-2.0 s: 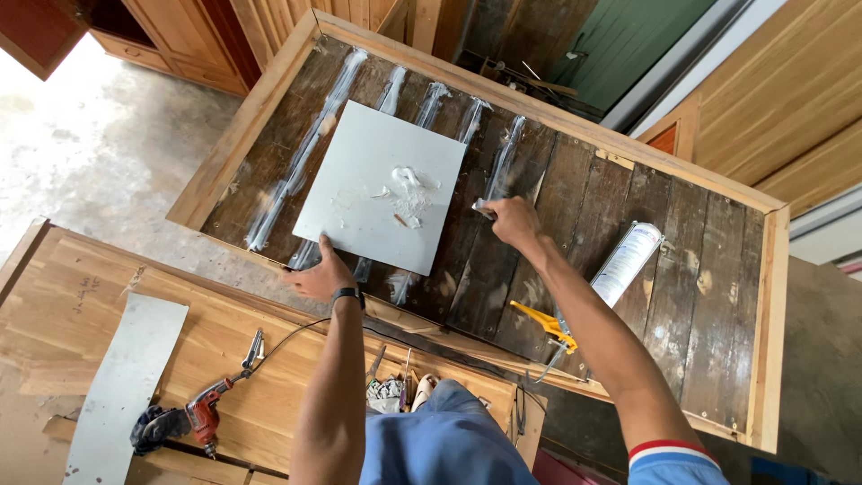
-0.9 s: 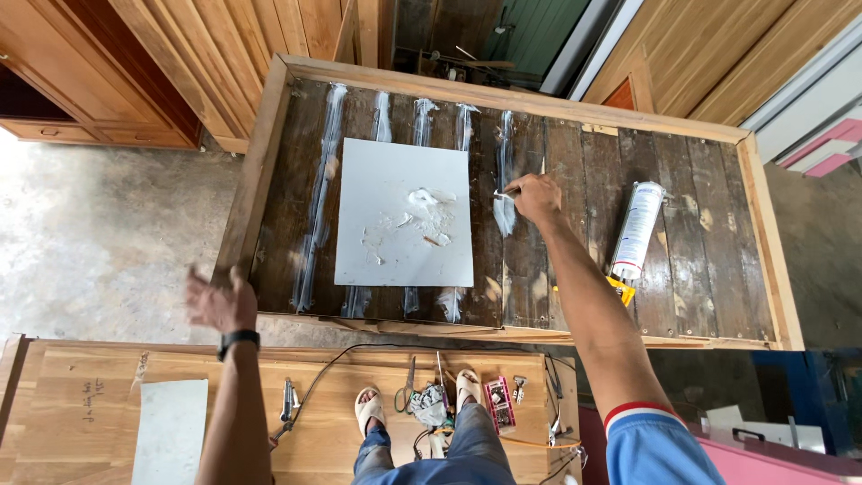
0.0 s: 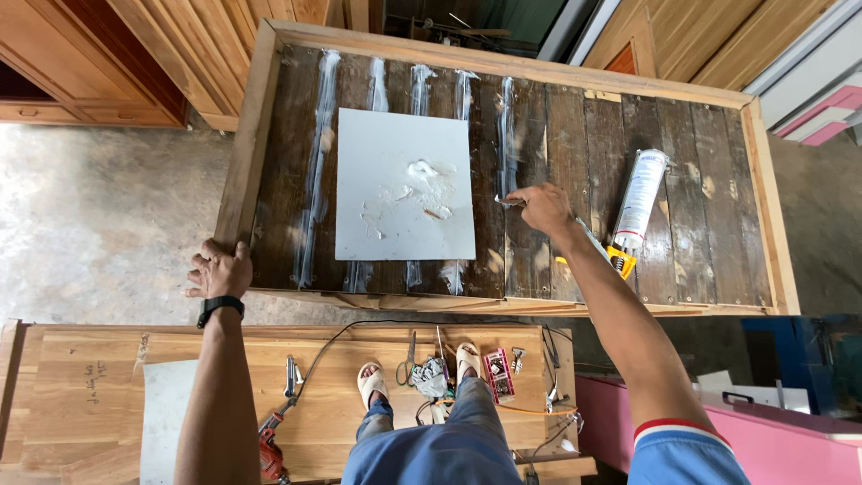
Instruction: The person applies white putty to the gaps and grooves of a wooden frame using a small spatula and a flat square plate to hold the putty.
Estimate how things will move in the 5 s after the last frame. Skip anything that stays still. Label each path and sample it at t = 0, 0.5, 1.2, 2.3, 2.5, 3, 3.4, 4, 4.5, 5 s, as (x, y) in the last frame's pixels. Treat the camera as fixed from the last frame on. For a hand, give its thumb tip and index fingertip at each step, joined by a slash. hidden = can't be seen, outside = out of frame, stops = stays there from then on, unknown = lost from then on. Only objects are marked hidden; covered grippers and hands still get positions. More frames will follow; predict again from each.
small putty spatula: (509, 202) (521, 238) (505, 238) (451, 172) (443, 165) (439, 165) (440, 166) (523, 235) (527, 240) (513, 243)
left hand: (242, 245)/(213, 246) (247, 246)/(213, 247) (249, 246)/(214, 249) (366, 264)/(352, 234) (370, 267)/(358, 249) (364, 263)/(355, 253) (365, 261)/(357, 254) (290, 236)/(274, 246) (236, 228)/(214, 214) (241, 230)/(217, 216)
right hand: (525, 204)/(508, 199) (535, 238)/(513, 233) (523, 256)/(503, 240) (466, 171)/(448, 169) (461, 162)/(442, 165) (454, 160)/(435, 162) (456, 166)/(434, 167) (526, 239)/(532, 224) (532, 244)/(535, 231) (519, 260)/(511, 246)

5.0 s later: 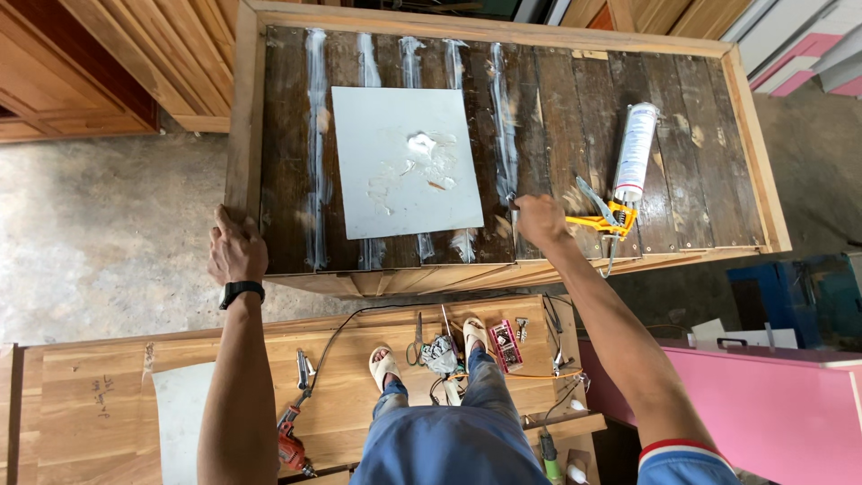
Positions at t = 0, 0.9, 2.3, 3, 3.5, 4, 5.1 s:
small putty spatula: (516, 209) (527, 194) (517, 224) (522, 216) (511, 218) (513, 199) (519, 185)
right hand: (523, 225)/(514, 213) (538, 195)/(534, 191) (541, 228)/(519, 226) (527, 223)/(524, 215) (518, 226)/(517, 221) (521, 194)/(528, 183) (524, 180)/(527, 183)

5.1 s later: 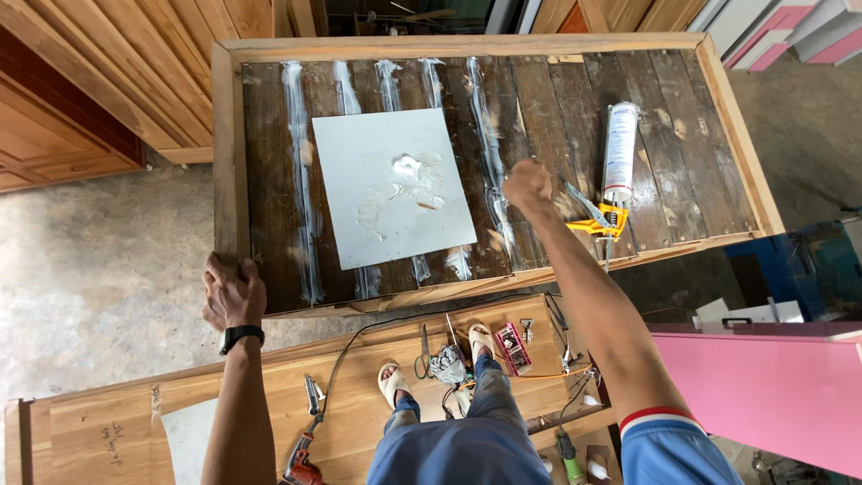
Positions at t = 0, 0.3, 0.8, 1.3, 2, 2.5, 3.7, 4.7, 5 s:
small putty spatula: (508, 193) (505, 188) (501, 180) (490, 183) (501, 223) (517, 249) (505, 249) (514, 264) (503, 260)
right hand: (512, 187)/(516, 189) (487, 185)/(488, 184) (513, 181)/(506, 175) (499, 181)/(490, 182) (516, 221)/(499, 222) (526, 249)/(517, 247) (511, 254)/(516, 250) (538, 261)/(517, 263) (519, 255)/(498, 260)

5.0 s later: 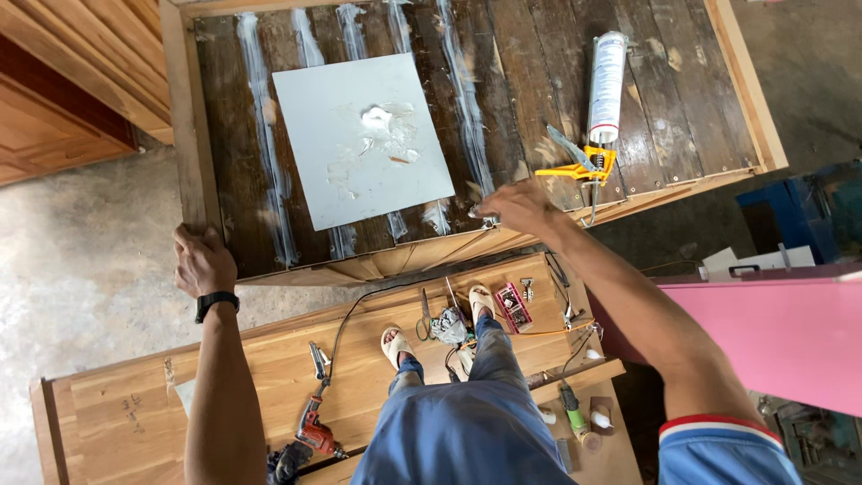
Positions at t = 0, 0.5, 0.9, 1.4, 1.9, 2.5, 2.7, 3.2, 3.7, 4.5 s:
small putty spatula: (485, 213) (496, 220) (488, 217) (504, 230) (490, 211) (505, 204) (494, 207) (506, 209) (486, 198) (509, 127)
right hand: (500, 206)/(480, 214) (521, 226)/(502, 226) (512, 208)/(491, 218) (524, 224)/(505, 233) (514, 232)/(498, 232) (517, 218)/(504, 209) (506, 227)/(499, 218) (512, 213)/(496, 210) (506, 198)/(484, 201) (526, 135)/(515, 130)

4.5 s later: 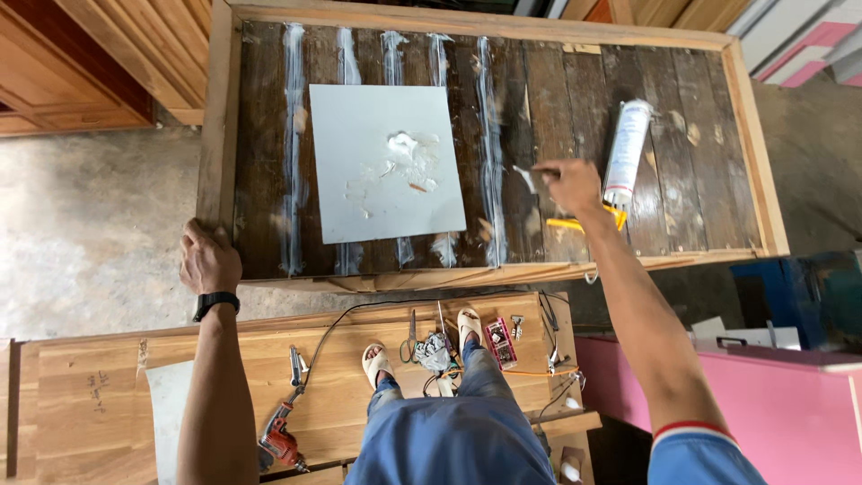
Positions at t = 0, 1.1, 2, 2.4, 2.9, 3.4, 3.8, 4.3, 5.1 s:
small putty spatula: (531, 175) (477, 40) (480, 106) (490, 157) (494, 231) (491, 245) (430, 141) (406, 137) (493, 116)
left hand: (218, 231)/(195, 223) (204, 245)/(190, 245) (204, 241)/(186, 243) (210, 236)/(192, 245) (218, 238)/(200, 236) (292, 255)/(274, 220) (365, 256)/(341, 239) (317, 282)/(264, 276) (375, 311)/(345, 316)
right hand: (546, 186)/(536, 179) (498, 28)/(472, 34) (502, 99)/(479, 107) (511, 154)/(488, 162) (514, 229)/(491, 235) (503, 255)/(493, 241) (442, 137)/(429, 142) (425, 134)/(409, 134) (495, 118)/(491, 107)

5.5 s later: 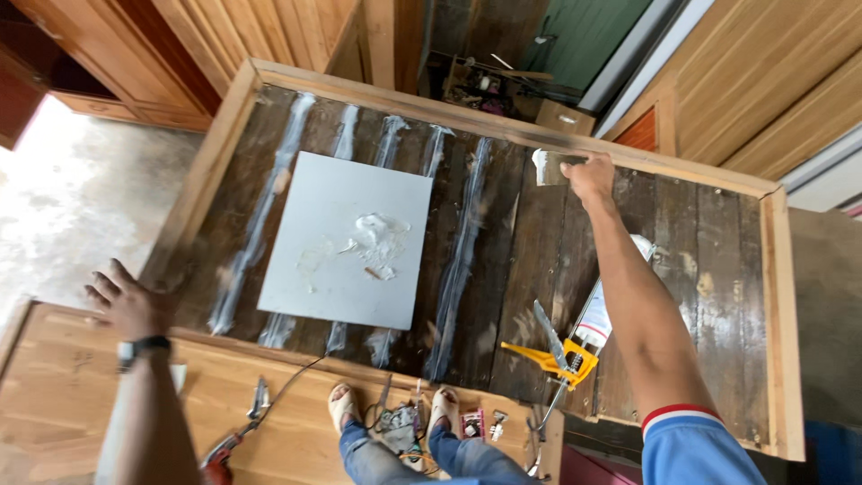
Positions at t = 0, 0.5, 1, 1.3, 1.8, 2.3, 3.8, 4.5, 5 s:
small putty spatula: (554, 167) (549, 155) (539, 160) (540, 177) (540, 152) (550, 174) (540, 180) (528, 211) (535, 210)
left hand: (177, 274)/(109, 261) (171, 270)/(141, 253) (171, 274)/(141, 255) (171, 275)/(141, 256) (174, 271)/(141, 254) (175, 274)/(141, 256) (177, 272)/(143, 255) stops
right hand: (560, 164)/(578, 160) (570, 157)/(551, 143) (547, 155)/(539, 151) (554, 169)/(539, 174) (556, 143)/(538, 143) (568, 171)/(547, 163) (555, 173)/(537, 171) (546, 214)/(534, 217) (550, 217)/(545, 214)

